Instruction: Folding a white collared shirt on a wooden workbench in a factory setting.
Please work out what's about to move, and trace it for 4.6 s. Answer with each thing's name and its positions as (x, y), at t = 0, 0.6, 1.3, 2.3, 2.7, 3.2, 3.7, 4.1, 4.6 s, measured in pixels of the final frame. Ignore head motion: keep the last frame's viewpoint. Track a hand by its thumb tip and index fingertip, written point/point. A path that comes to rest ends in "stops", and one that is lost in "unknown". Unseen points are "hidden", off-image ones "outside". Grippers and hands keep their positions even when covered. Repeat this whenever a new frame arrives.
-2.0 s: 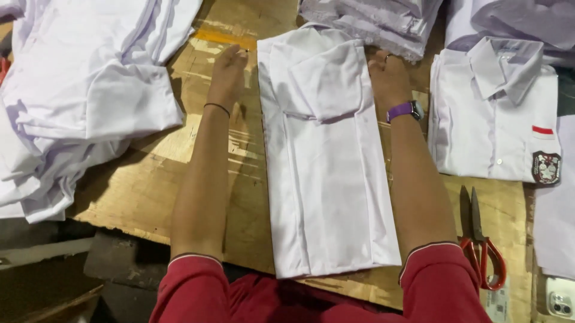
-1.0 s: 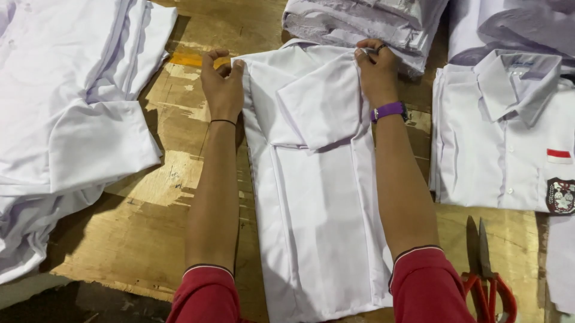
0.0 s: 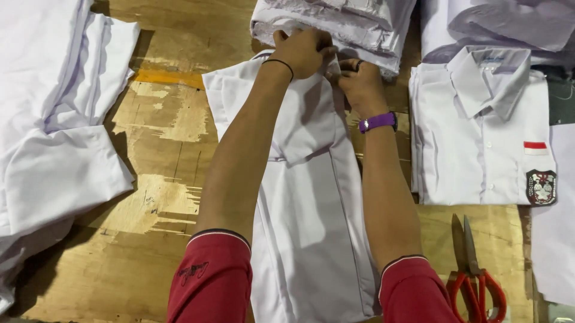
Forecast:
white collared shirt: (301, 184) (297, 197) (297, 228) (297, 228) (297, 228) (291, 250) (290, 244) (294, 226) (293, 223)
left hand: (331, 48)/(325, 60) (271, 149)/(258, 113) (276, 273)/(260, 231) outside outside outside outside (237, 312)/(234, 310) (234, 299)/(230, 310)
right hand: (325, 75)/(332, 70) (338, 67)/(345, 55) (284, 187)/(289, 153) outside/(373, 286) outside/(357, 322) outside outside (366, 297)/(369, 283) (355, 276)/(364, 265)

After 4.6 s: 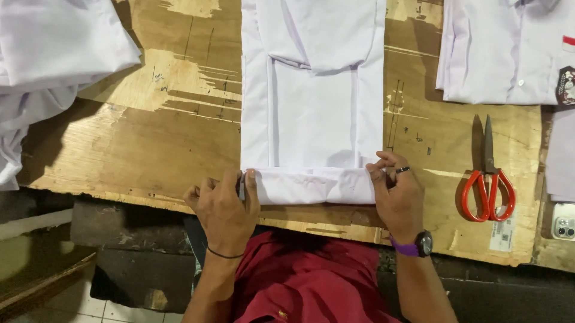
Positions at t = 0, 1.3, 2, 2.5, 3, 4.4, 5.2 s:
left hand: (249, 172)/(244, 185) (334, 217)/(328, 179) (334, 220)/(330, 183) (334, 220)/(330, 183) (334, 218)/(329, 182) (333, 215)/(327, 180) (297, 201)/(280, 166)
right hand: (370, 163)/(379, 156) (388, 176)/(390, 163) (425, 154)/(416, 165) (367, 180)/(371, 169) (408, 177)/(410, 172) (404, 181)/(397, 181) (313, 221)/(312, 185)

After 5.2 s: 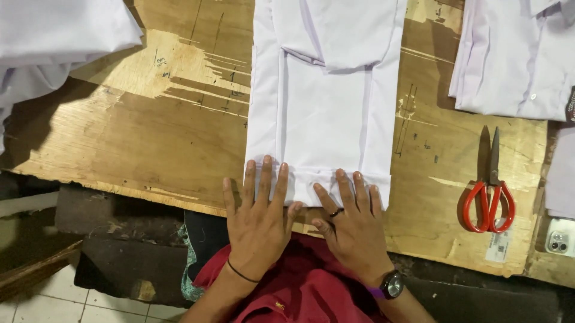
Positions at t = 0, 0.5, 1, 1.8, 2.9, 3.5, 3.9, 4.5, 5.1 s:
white collared shirt: (324, 100) (324, 97) (317, 146) (324, 68) (326, 52) (327, 60) (325, 63) stops
left hand: (301, 202)/(286, 164) (261, 207)/(265, 195) (261, 287)/(273, 280) outside (252, 114)/(250, 99) (255, 113)/(254, 131) (247, 118)/(244, 137) (250, 123)/(239, 128) (302, 109)/(297, 69)
right hand: (315, 223)/(316, 185) (369, 206)/(372, 190) (374, 283)/(366, 272) (396, 5)/outside (405, 127)/(400, 105) (385, 127)/(388, 116) (391, 122)/(404, 103) (390, 127)/(400, 113) (306, 110)/(314, 77)

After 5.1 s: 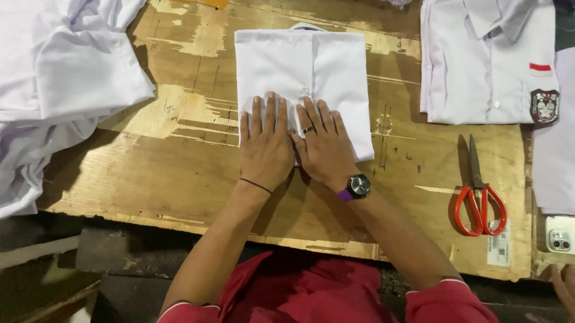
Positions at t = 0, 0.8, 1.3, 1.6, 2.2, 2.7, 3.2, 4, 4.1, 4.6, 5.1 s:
left hand: (290, 134)/(283, 102) (299, 54)/(281, 24) (302, 91)/(297, 58) (302, 92)/(294, 66) (286, 129)/(271, 100) (297, 122)/(293, 89) (290, 86)/(292, 63) (241, 30)/(238, 43) (245, 31)/(243, 51) (258, 29)/(246, 42) (248, 58)/(217, 39)
right hand: (294, 135)/(299, 106) (311, 53)/(328, 26) (306, 92)/(304, 58) (302, 89)/(303, 63) (317, 126)/(337, 99) (305, 105)/(294, 79) (303, 92)/(295, 66) (354, 37)/(375, 32) (357, 36)/(365, 55) (364, 29)/(364, 56) (381, 52)/(386, 68)

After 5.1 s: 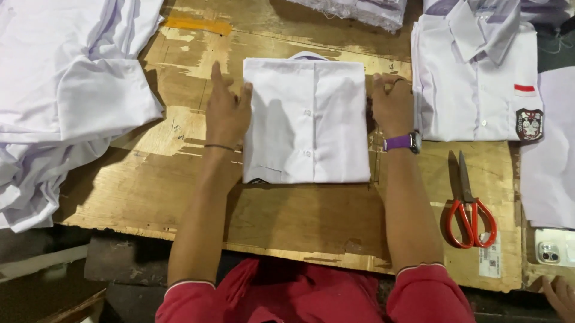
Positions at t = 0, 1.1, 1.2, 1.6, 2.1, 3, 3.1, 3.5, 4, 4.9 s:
white collared shirt: (305, 120) (308, 137) (306, 141) (305, 142) (304, 136) (309, 139) stops
left hand: (248, 85)/(220, 68) (256, 199)/(233, 174) (253, 201)/(234, 180) (259, 189)/(245, 164) (281, 158)/(263, 131) (296, 140)/(292, 110) (296, 140)/(292, 110) (299, 142)/(298, 113) stops
right hand: (371, 76)/(377, 90) (374, 185)/(383, 172) (375, 190)/(390, 177) (340, 198)/(355, 172) (321, 159)/(340, 127) (301, 139)/(307, 112) stops

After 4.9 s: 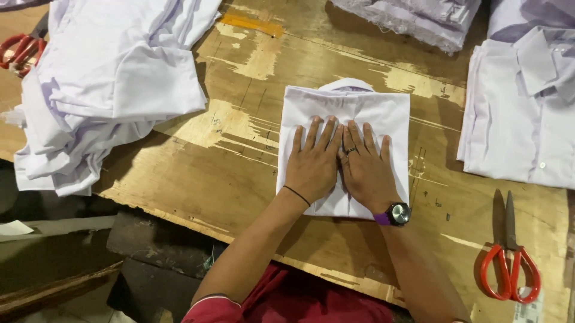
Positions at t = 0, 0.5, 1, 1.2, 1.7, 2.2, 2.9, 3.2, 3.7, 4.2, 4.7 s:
left hand: (333, 155)/(340, 126) (330, 147)/(324, 114) (337, 156)/(331, 122) (334, 162)/(336, 132) (332, 162)/(334, 133) (340, 159)/(336, 131) (353, 157)/(356, 125) (348, 157)/(355, 121) (350, 157)/(341, 119) (344, 172)/(331, 136) (337, 177)/(324, 142)
right hand: (339, 152)/(344, 129) (354, 145)/(373, 118) (346, 149)/(365, 118) (336, 158)/(341, 133) (339, 160)/(341, 137) (344, 157)/(347, 136) (359, 150)/(362, 131) (340, 159)/(356, 129) (356, 155)/(371, 129) (352, 172)/(368, 144) (347, 179)/(359, 150)

